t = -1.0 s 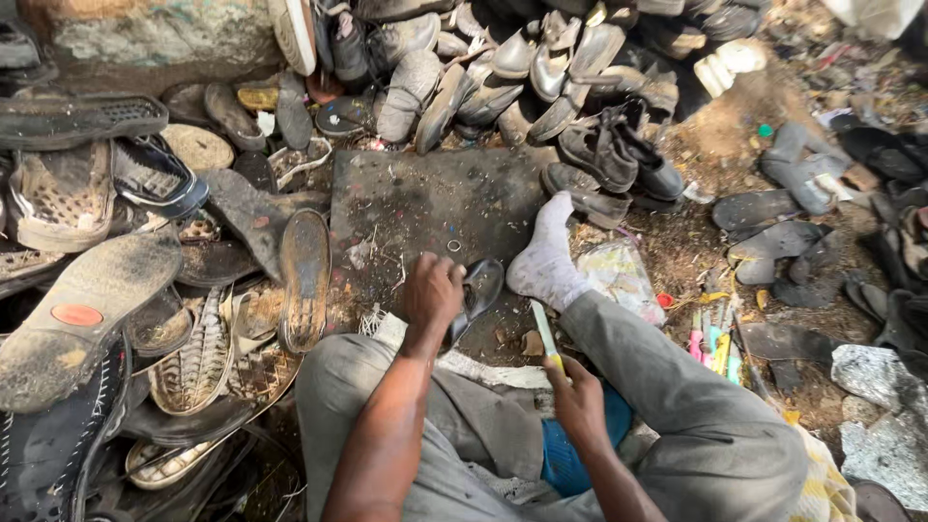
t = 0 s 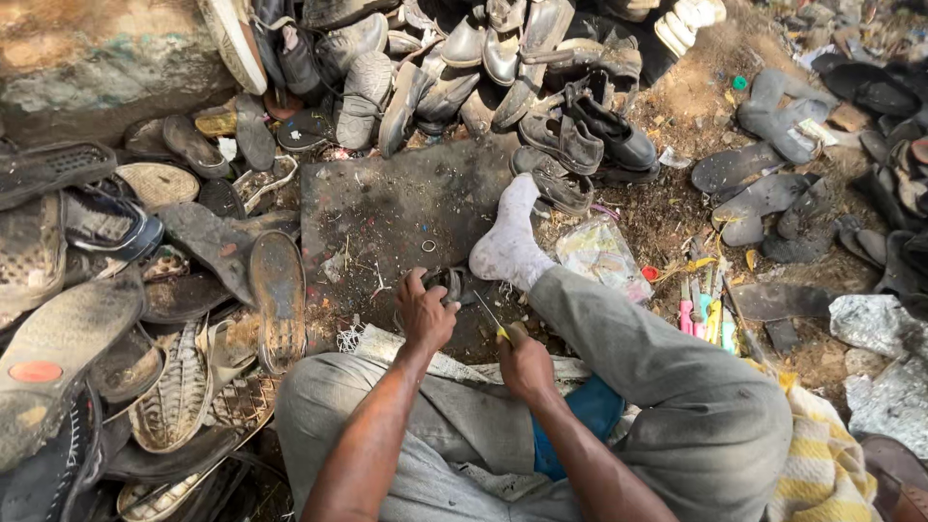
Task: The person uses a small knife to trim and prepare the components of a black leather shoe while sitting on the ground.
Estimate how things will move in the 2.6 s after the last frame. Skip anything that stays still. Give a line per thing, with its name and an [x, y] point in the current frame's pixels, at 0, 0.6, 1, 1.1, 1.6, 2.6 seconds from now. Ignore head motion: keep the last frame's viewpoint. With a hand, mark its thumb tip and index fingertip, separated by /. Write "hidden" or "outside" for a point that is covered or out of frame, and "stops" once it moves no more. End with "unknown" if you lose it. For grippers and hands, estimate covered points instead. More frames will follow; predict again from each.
small yellow-handled knife: [496, 323] [480, 329] [475, 328] [489, 346] [504, 318] [483, 305]
left hand: [457, 308]/[445, 299] [454, 305]/[442, 302] [452, 304]/[442, 298] [445, 304]/[442, 299] [418, 277]/[423, 272] [456, 296]/[444, 289]
right hand: [499, 339]/[502, 332] [485, 346]/[487, 340] [483, 351]/[484, 330] [492, 353]/[495, 345] [507, 330]/[510, 324] [490, 318]/[490, 318]

